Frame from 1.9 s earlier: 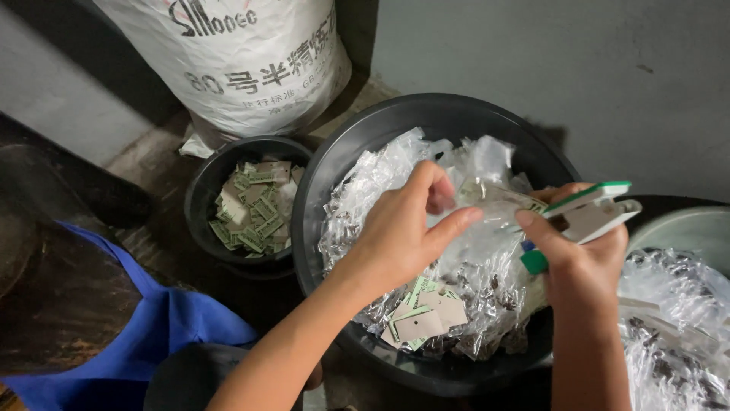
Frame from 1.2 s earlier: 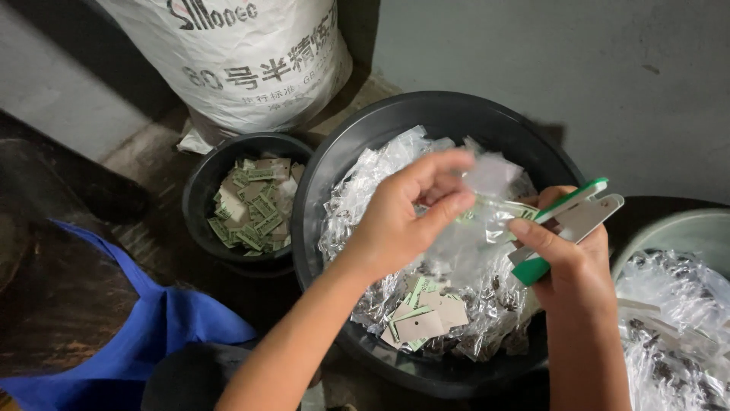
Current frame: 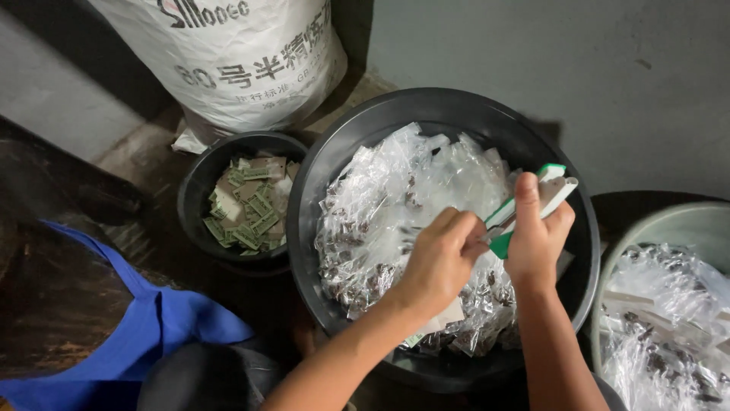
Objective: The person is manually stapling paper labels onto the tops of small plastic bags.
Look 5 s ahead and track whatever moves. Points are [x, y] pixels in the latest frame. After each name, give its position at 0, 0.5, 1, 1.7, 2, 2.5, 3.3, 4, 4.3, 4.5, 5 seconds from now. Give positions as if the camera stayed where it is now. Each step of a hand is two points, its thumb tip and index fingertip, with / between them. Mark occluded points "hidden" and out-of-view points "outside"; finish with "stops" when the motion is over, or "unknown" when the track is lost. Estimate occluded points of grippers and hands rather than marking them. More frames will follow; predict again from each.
green and white stapler: [534, 208] [514, 208] [513, 212] [534, 218] [516, 222] [509, 226] [578, 214] [658, 226] [654, 225] [642, 222] [639, 221]
bunch of clear bags with paper label: [479, 245] [474, 246] [474, 251] [485, 257] [474, 259] [470, 258] [500, 204] [582, 184] [575, 195] [556, 194] [556, 190]
left hand: [485, 243]/[480, 232] [480, 246]/[472, 237] [482, 258]/[469, 240] [499, 271]/[499, 254] [502, 285]/[491, 252] [481, 270]/[474, 248] [507, 234]/[509, 200] [408, 214]/[416, 222] [378, 202]/[371, 174] [434, 209]/[410, 211] [447, 182]/[434, 195]
right hand: [530, 182]/[526, 206] [503, 181]/[502, 208] [502, 189]/[503, 216] [520, 192]/[532, 225] [497, 205]/[509, 220] [494, 202]/[501, 218] [533, 214]/[553, 204] [625, 202]/[664, 196] [616, 201]/[647, 192] [603, 199]/[638, 189] [600, 198]/[640, 190]

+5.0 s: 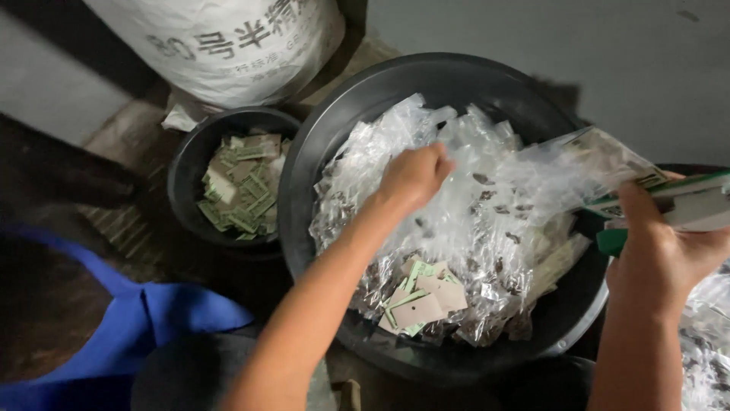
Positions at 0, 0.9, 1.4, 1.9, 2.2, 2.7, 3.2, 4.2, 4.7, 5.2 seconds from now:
green and white stapler: [673, 207] [654, 211] [603, 210] [599, 219] [608, 210] [555, 194] [551, 194] [522, 202] [514, 208] [530, 208]
bunch of clear bags with paper label: [576, 171] [532, 190] [497, 196] [490, 225] [488, 228] [489, 246] [480, 246] [474, 243] [474, 250] [482, 257]
left hand: [452, 162]/[439, 177] [469, 80]/[449, 106] [519, 231]/[480, 168] [504, 267]/[525, 229] [473, 222]/[482, 206] [500, 247]/[498, 230] [489, 255]/[476, 241] [486, 259]/[477, 245] [475, 258]/[473, 252] [497, 275]/[484, 260]
right hand: [628, 181]/[677, 172] [582, 203]/[624, 191] [529, 199]/[561, 190] [530, 221]/[562, 198] [563, 186]/[578, 190] [538, 162]/[536, 194] [536, 161]/[534, 192] [500, 179]/[509, 205] [499, 183]/[505, 212] [520, 179]/[519, 212]

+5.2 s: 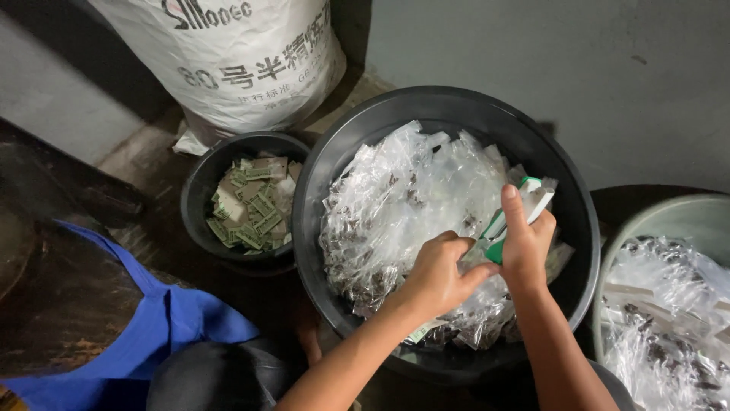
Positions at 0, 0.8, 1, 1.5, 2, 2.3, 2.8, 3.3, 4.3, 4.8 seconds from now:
green and white stapler: [517, 212] [522, 213] [509, 214] [521, 218] [508, 223] [520, 218] [487, 227] [495, 216] outside [682, 363]
bunch of clear bags with paper label: [477, 256] [478, 252] [475, 254] [468, 238] [456, 221] [454, 214] [452, 233] [434, 232] [613, 245] [699, 314]
left hand: [491, 271]/[478, 259] [494, 267]/[482, 260] [487, 265]/[472, 266] [469, 242]/[469, 230] [453, 215]/[424, 201] [467, 229]/[427, 185] [452, 235]/[447, 210] [427, 183]/[427, 160] [423, 313]/[432, 293] [391, 297]/[399, 283]
right hand: [507, 187]/[507, 217] [518, 184]/[509, 208] [510, 182]/[503, 210] [506, 208]/[500, 211] [476, 228]/[490, 222] [480, 219]/[499, 218] [458, 229]/[480, 214] [468, 230]/[487, 223] [712, 215]/outside [677, 371]/[694, 363]

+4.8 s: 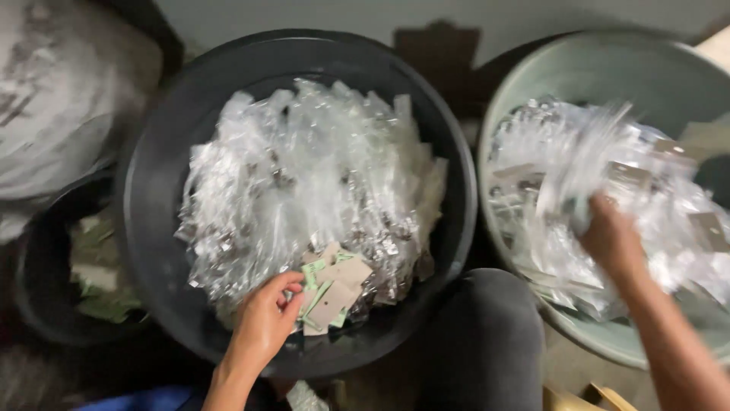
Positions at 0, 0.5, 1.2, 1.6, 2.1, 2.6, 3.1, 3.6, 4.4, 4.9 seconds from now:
green and white stapler: [582, 215] [575, 184] [346, 144] [361, 143] [390, 116] [376, 125] [354, 142] [368, 152] [367, 143] [390, 112]
green paper label with clear bags: hidden hidden [251, 173] [305, 174] [329, 127] [294, 137] [255, 178] [270, 196] [328, 206] [308, 150]
left hand: [299, 299]/[302, 280] [338, 319]/[322, 274] [232, 191]/[241, 169] [266, 188]/[276, 168] [251, 204]/[249, 209] [161, 113]/[158, 139] [258, 230]/[217, 178] [278, 269]/[270, 211] [337, 206]/[326, 201] [303, 158]/[295, 156]
right hand: [580, 225]/[591, 210] [549, 190]/[556, 204] [311, 170]/[318, 156] [332, 165]/[345, 154] [352, 127]/[361, 105] [332, 138]/[358, 128] [307, 160]/[327, 142] [321, 184]/[336, 151] [338, 116]/[355, 136] [345, 121]/[344, 103]

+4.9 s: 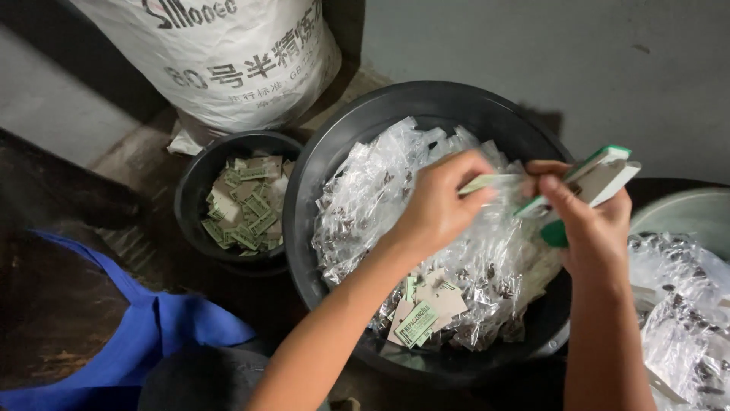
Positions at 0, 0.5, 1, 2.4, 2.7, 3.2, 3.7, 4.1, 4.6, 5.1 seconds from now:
green and white stapler: [585, 188] [664, 192] [592, 190] [545, 198] [549, 194] [601, 189] [601, 186] [630, 190] [561, 193] [570, 195]
green paper label with clear bags: [496, 188] [580, 178] [505, 187] [493, 232] [495, 232] [519, 196] [521, 182] [550, 168] [482, 191] [492, 184]
left hand: [493, 192]/[491, 189] [413, 222]/[418, 233] [458, 142]/[438, 142] [494, 236]/[492, 231] [501, 239]/[496, 230] [477, 191]/[494, 209] [499, 174]/[507, 157] [382, 216]/[385, 235] [425, 133]/[415, 143] [514, 267]/[482, 243]
right hand: [542, 180]/[540, 166] [616, 175]/[634, 176] [534, 192]/[578, 173] [534, 173]/[529, 200] [539, 162]/[536, 192] [595, 162]/[585, 181] [556, 185]/[572, 177] [583, 177]/[610, 168] [510, 196]/[529, 184] [517, 184]/[531, 183]

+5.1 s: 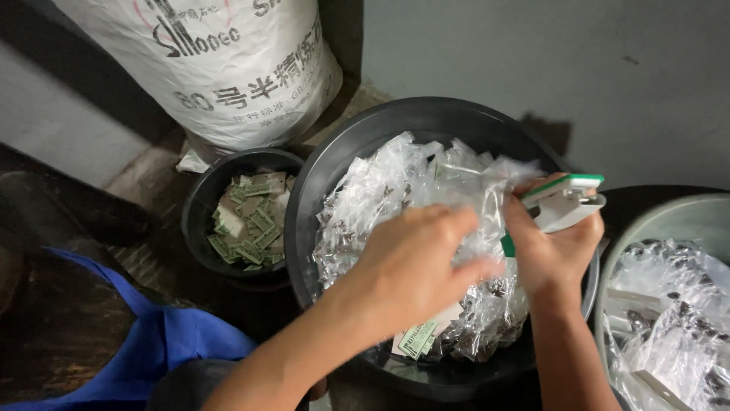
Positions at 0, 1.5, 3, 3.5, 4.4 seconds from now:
green and white stapler: [560, 203] [538, 204] [493, 210] [498, 222] [475, 227]
green paper label with clear bags: [485, 194] [481, 244] [462, 254] [446, 219] [443, 235]
left hand: [504, 274]/[474, 252] [495, 247]/[486, 234] [485, 268]/[470, 267] [441, 220]/[418, 214] [433, 238]/[433, 231]
right hand: [509, 194]/[521, 193] [525, 176]/[524, 202] [477, 192]/[486, 214] [474, 233]/[485, 222] [453, 229]/[472, 213]

